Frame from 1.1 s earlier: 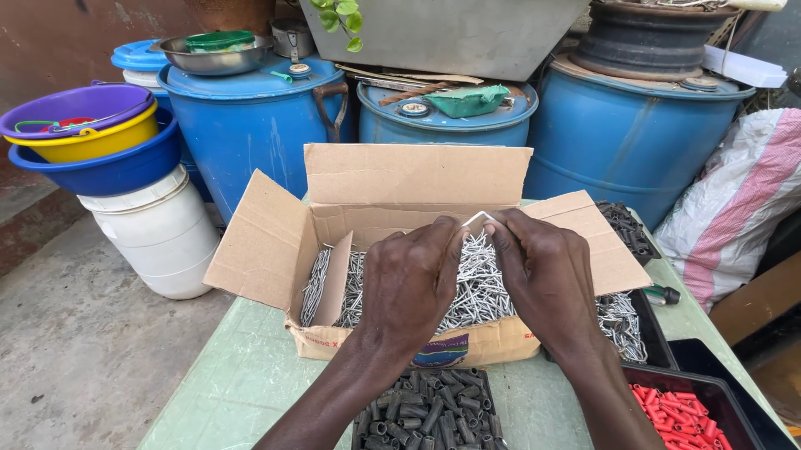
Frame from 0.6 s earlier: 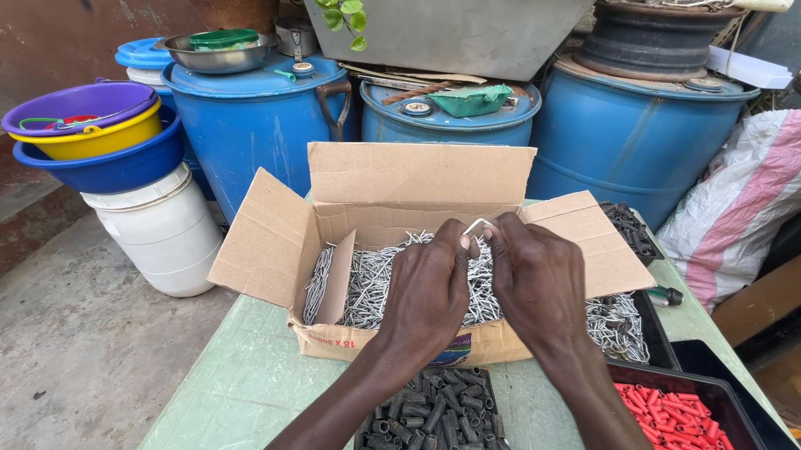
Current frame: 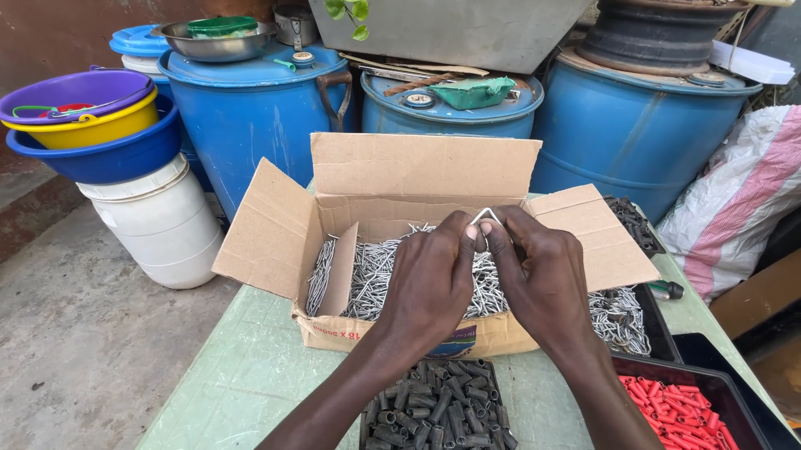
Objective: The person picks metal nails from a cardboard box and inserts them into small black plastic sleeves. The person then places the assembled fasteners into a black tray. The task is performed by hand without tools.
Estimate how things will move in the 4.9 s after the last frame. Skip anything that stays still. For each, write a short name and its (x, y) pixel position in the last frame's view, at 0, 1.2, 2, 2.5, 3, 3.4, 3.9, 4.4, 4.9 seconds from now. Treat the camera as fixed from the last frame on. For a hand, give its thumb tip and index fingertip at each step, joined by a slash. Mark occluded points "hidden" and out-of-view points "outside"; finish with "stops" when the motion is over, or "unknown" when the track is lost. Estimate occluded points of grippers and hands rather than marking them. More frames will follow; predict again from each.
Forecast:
thin silver metal nail: (486, 210) (488, 259) (477, 296) (470, 239) (468, 257) (469, 250) (472, 244) (474, 267) (479, 276)
left hand: (471, 226)/(484, 242) (473, 260)/(481, 294) (451, 296)/(470, 327) (449, 242)/(478, 245) (459, 246)/(474, 258) (455, 244)/(458, 261) (447, 247)/(448, 272) (475, 271)/(475, 295) (469, 276)/(479, 302)
right hand: (489, 224)/(475, 233) (505, 262)/(484, 283) (500, 296)/(476, 313) (487, 242)/(473, 265) (477, 255)/(467, 277) (477, 245)/(479, 275) (485, 251)/(475, 270) (486, 281)/(482, 305) (495, 286)/(483, 312)

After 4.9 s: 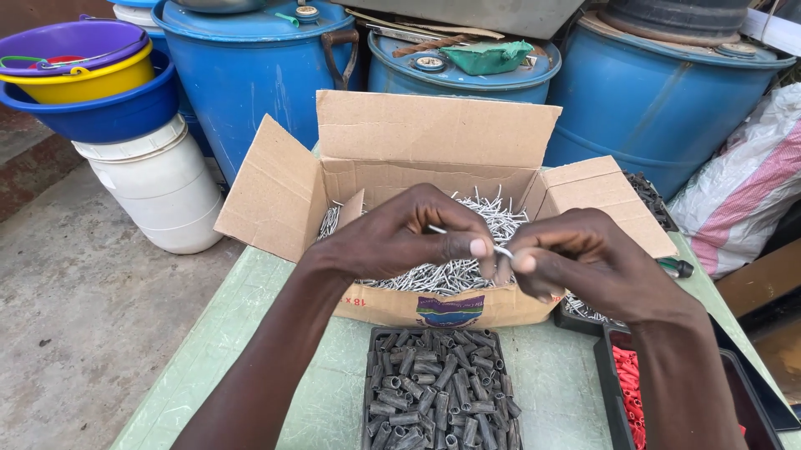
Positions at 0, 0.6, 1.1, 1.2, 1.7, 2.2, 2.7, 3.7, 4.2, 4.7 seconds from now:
thin silver metal nail: (498, 249) (486, 225) (480, 223) (479, 223) (488, 241) (483, 234) (487, 200) (483, 190) (481, 185) (486, 224)
left hand: (490, 248)/(497, 277) (485, 222)/(488, 233) (464, 227)/(458, 246) (457, 223)/(450, 250) (483, 232)/(489, 267) (481, 227)/(470, 261) (481, 199)/(472, 232) (430, 145)/(456, 167) (473, 192)/(492, 171) (469, 228)/(472, 199)
right hand: (514, 261)/(498, 287) (492, 229)/(496, 255) (496, 236)/(491, 258) (495, 233)/(486, 257) (500, 251)/(490, 281) (493, 236)/(464, 247) (492, 209)/(487, 225) (579, 175)/(552, 199) (478, 188)/(460, 169) (497, 217)/(486, 221)

